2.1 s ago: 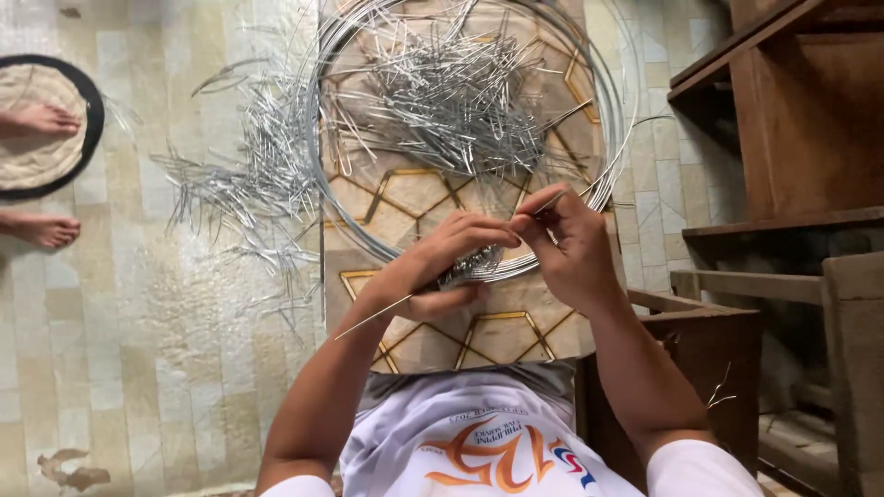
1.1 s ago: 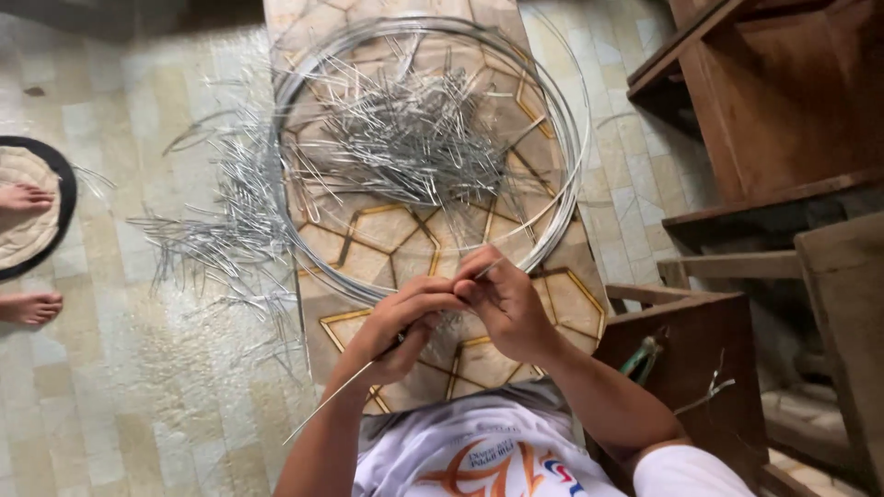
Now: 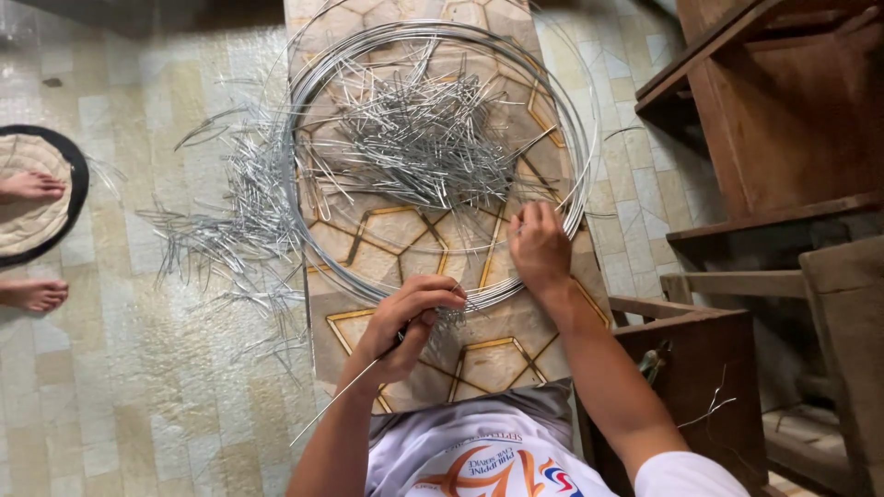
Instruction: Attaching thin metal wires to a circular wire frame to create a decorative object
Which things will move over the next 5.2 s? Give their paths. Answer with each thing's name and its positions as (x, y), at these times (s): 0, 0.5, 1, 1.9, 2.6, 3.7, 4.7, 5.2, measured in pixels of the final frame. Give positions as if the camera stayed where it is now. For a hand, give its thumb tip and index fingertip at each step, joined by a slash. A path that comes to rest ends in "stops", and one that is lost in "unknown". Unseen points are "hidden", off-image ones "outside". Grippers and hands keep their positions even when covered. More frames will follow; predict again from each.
long wire strung with a fringe of short wires: (431, 320) (431, 318) (431, 324) (432, 322) (427, 326) (451, 284) (392, 306) (405, 287)
short hooked silver wire: hidden (512, 230) (508, 236) (500, 250) hidden hidden hidden hidden
left hand: (431, 315)/(461, 308) (428, 312)/(460, 305) (429, 317)/(461, 312) (431, 320)/(463, 309) (435, 323)/(463, 324) (446, 308)/(466, 295) (405, 299)/(424, 298) (408, 280)/(427, 258)
right hand: (514, 221)/(519, 223) (520, 254)/(524, 237) (573, 232)/(552, 210) (494, 264)/(488, 248) (482, 225)/(469, 234) (472, 248)/(459, 239) (471, 234)/(471, 233) (447, 246)/(436, 233)

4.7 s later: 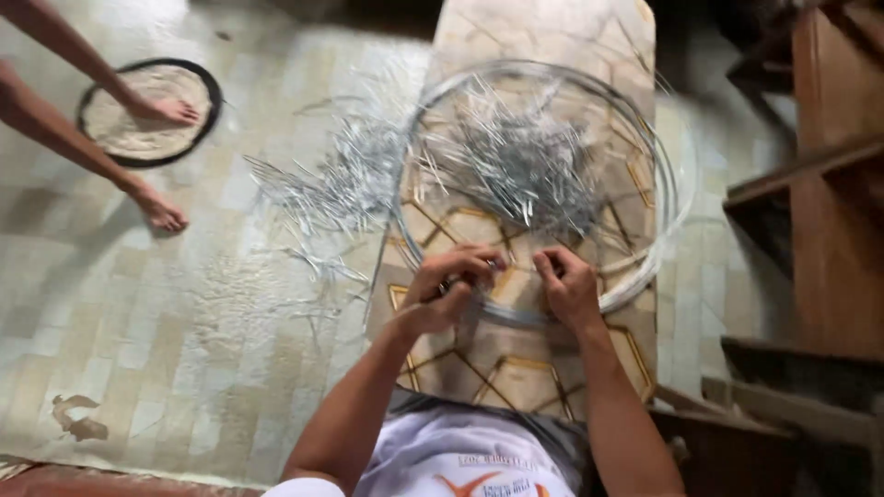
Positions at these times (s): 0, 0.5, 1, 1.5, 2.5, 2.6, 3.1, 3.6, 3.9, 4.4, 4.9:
long wire strung with a fringe of short wires: (461, 286) (478, 273) (487, 283) (489, 290) (506, 263) (510, 257) (516, 260) (519, 267) (523, 260) (522, 279) (521, 265)
left hand: (475, 283)/(492, 288) (487, 265)/(510, 251) (465, 263)/(483, 246) (486, 267)/(489, 254) (510, 226)/(513, 202) (512, 228)/(520, 207) (517, 233)/(523, 220) (524, 249)/(524, 235) (527, 234)/(529, 215) (528, 264)/(527, 249) (529, 238)/(533, 227)
right hand: (538, 255)/(537, 256) (526, 250)/(518, 237) (537, 256)/(533, 257) (515, 259)/(536, 262) (516, 240)/(550, 227) (515, 240)/(553, 225) (529, 235)/(552, 218) (539, 241)/(552, 227) (543, 239)/(562, 225) (542, 244)/(554, 236) (548, 236)/(550, 228)

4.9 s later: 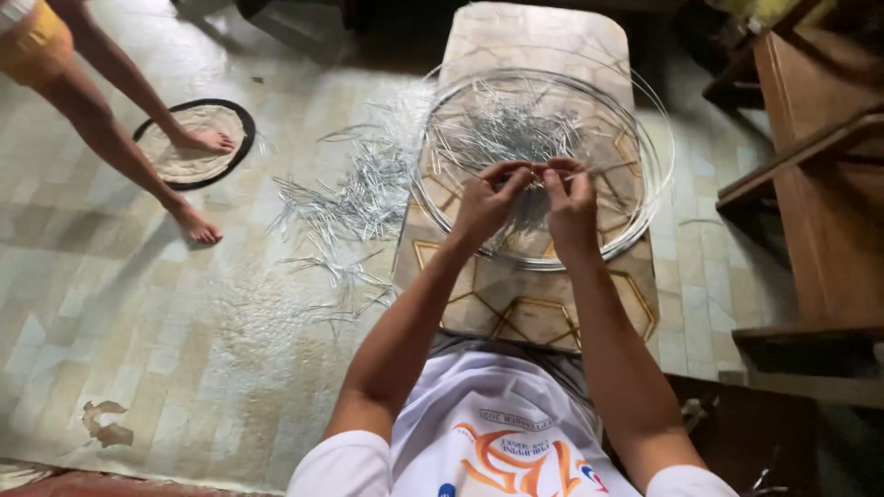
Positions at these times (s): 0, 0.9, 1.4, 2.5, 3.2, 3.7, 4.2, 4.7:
long wire strung with a fringe of short wires: (530, 199) (532, 198) (538, 153) (559, 187) (533, 231) (525, 236) stops
left hand: (535, 172)/(538, 165) (528, 175)/(538, 178) (511, 121)/(534, 119) (593, 183)/(598, 146) (565, 225)/(591, 201) (541, 239)/(577, 206) (535, 239)/(561, 201) (551, 238)/(563, 210)
right hand: (551, 172)/(552, 166) (556, 165)/(542, 167) (581, 122)/(557, 122) (649, 99)/(596, 97) (581, 149)/(555, 145) (560, 157)/(535, 155) (574, 148)/(564, 165) (562, 160)/(555, 174)

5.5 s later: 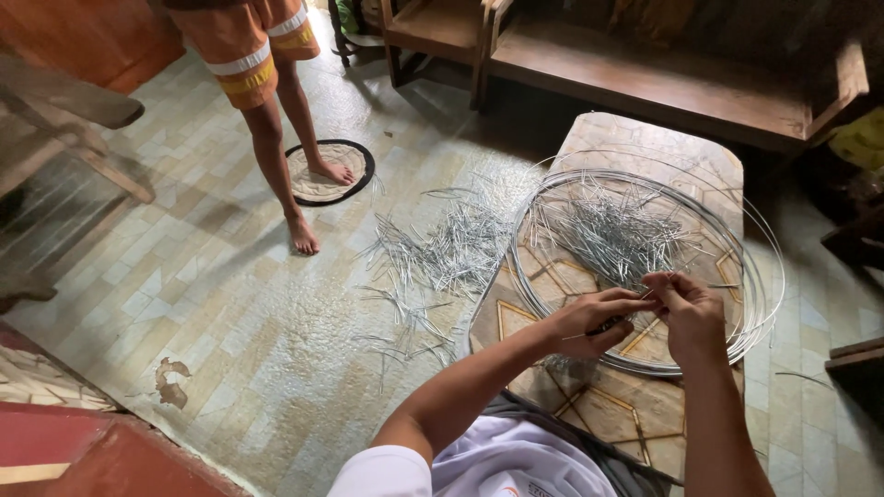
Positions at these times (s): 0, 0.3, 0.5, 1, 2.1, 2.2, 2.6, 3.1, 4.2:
long wire strung with a fringe of short wires: (605, 329) (604, 330) (605, 330) (600, 321) (594, 281) (592, 276) (596, 277) (601, 273) (600, 282)
left hand: (631, 326)/(654, 308) (628, 328)/(654, 305) (627, 325)/(652, 305) (614, 316)/(646, 302) (591, 272)/(613, 257) (588, 269)/(610, 255) (592, 270)/(613, 259) (595, 267)/(614, 258) (605, 280)/(624, 270)
right hand: (660, 272)/(650, 277) (649, 280)/(642, 280) (650, 278)/(641, 282) (666, 281)/(640, 281) (609, 257)/(621, 237) (610, 248)/(612, 243) (666, 210)/(658, 194) (646, 218)/(634, 219) (628, 238)/(621, 244)

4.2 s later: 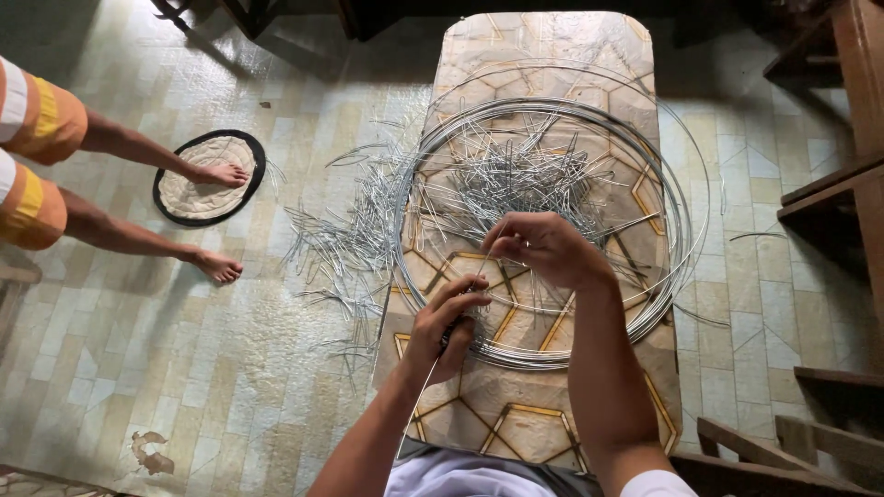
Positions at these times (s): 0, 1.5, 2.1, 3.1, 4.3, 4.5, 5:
short hooked silver wire: (525, 246) (521, 249) (512, 265) (529, 221) (529, 209) stops
right hand: (490, 247)/(487, 252) (527, 227)/(514, 216) (497, 249)/(491, 251) (508, 228)/(516, 218) (517, 206)/(514, 180) (516, 210)/(512, 189) (526, 198)/(522, 182)

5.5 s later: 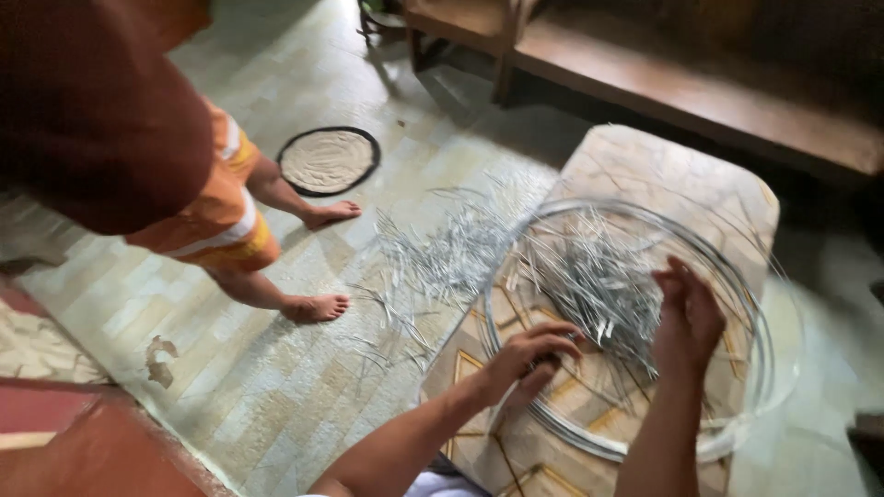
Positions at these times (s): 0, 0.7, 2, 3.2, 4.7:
long wire strung with a fringe of short wires: (541, 362) (541, 367) (549, 358) (549, 358) (557, 343)
short hooked silver wire: (630, 311) (620, 326) (602, 336) hidden hidden
left hand: (555, 361)/(578, 356) (557, 368)/(582, 359) (563, 361)/(586, 346) (569, 355)/(600, 342) (570, 354)/(601, 334)
right hand: (668, 280)/(669, 265) (626, 311)/(624, 291) (604, 338)/(599, 331) (614, 309)/(611, 312) (719, 308)/(715, 307)

